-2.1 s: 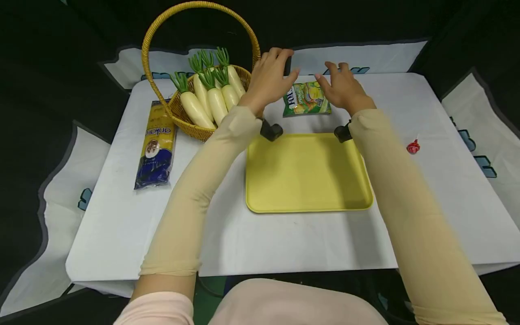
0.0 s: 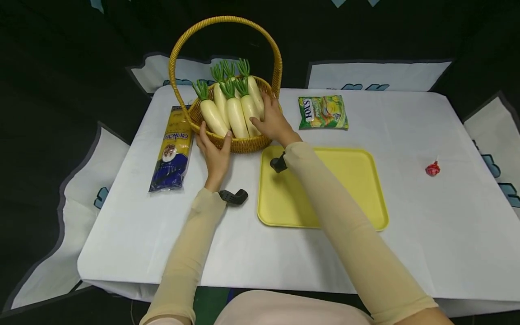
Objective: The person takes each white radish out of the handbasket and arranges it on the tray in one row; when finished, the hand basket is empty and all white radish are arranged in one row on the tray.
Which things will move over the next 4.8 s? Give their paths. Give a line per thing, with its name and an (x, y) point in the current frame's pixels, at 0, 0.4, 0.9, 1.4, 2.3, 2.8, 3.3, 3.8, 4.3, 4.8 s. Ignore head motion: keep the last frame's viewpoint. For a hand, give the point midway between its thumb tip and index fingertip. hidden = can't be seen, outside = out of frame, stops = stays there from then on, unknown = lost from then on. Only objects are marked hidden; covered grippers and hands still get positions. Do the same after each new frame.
white radish with green top: (249, 113) (249, 113) (249, 112) (249, 110) (258, 107) (262, 139) (279, 174) (269, 186) (268, 186) (274, 191)
right hand: (249, 105) (243, 110) (239, 115) (240, 107) (257, 100) (262, 132) (275, 168) (264, 178) (264, 178) (263, 164)

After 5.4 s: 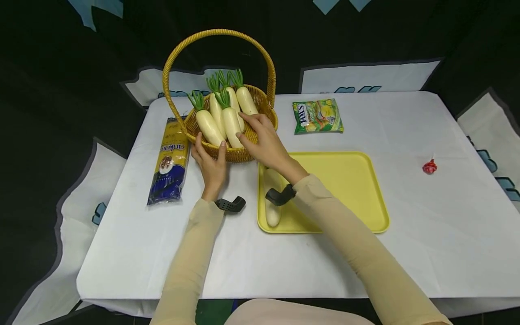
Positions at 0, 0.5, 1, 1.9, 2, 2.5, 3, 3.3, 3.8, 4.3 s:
white radish with green top: (232, 125) (232, 125) (231, 126) (231, 124) (231, 124) (237, 121) (244, 117) (265, 133) (294, 188) (285, 195)
right hand: (234, 125) (225, 114) (221, 122) (223, 129) (224, 128) (228, 115) (240, 109) (261, 126) (287, 179) (283, 190)

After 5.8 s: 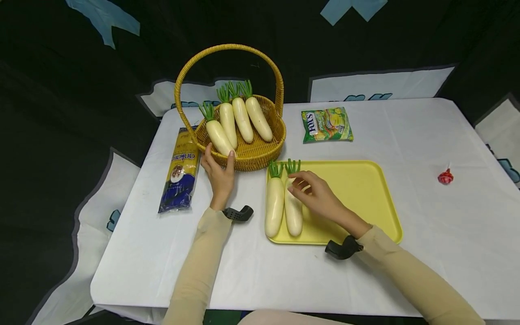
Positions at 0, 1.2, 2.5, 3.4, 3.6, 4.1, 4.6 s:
right hand: (282, 182) (225, 132) (223, 141) (225, 145) (223, 146) (223, 143) (225, 139)

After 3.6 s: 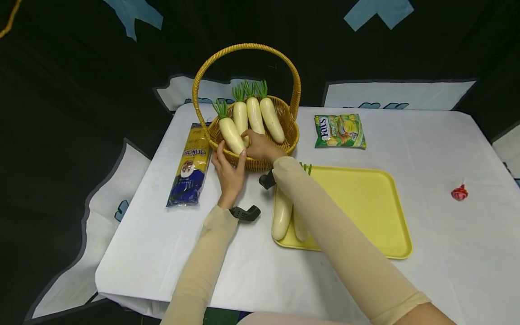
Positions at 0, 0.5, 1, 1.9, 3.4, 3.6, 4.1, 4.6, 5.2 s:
white radish with green top: (231, 135) (231, 133) (232, 131) (243, 118) (334, 197) (332, 201) (331, 203) (322, 209) (322, 209)
right hand: (236, 144) (235, 141) (238, 137) (252, 125) (331, 210) (328, 217) (323, 205) (311, 177) (283, 125)

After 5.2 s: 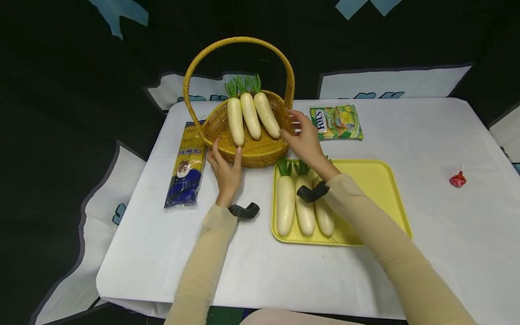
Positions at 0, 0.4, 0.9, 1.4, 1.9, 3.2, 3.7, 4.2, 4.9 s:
white radish with green top: (266, 114) (266, 114) (264, 113) (262, 110) (262, 111) (261, 116) (295, 138) (346, 183) (345, 204)
right hand: (278, 120) (257, 109) (258, 110) (257, 114) (256, 116) (259, 112) (295, 133) (344, 179) (340, 197)

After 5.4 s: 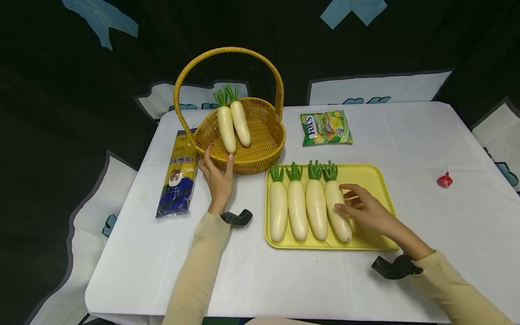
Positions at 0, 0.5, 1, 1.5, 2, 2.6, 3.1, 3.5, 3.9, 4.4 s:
white radish with green top: (336, 209) (351, 204) stops
right hand: (331, 194) (320, 180) (291, 163) (266, 141) (242, 119) (242, 122) (241, 124) (237, 124) (235, 126) (237, 122)

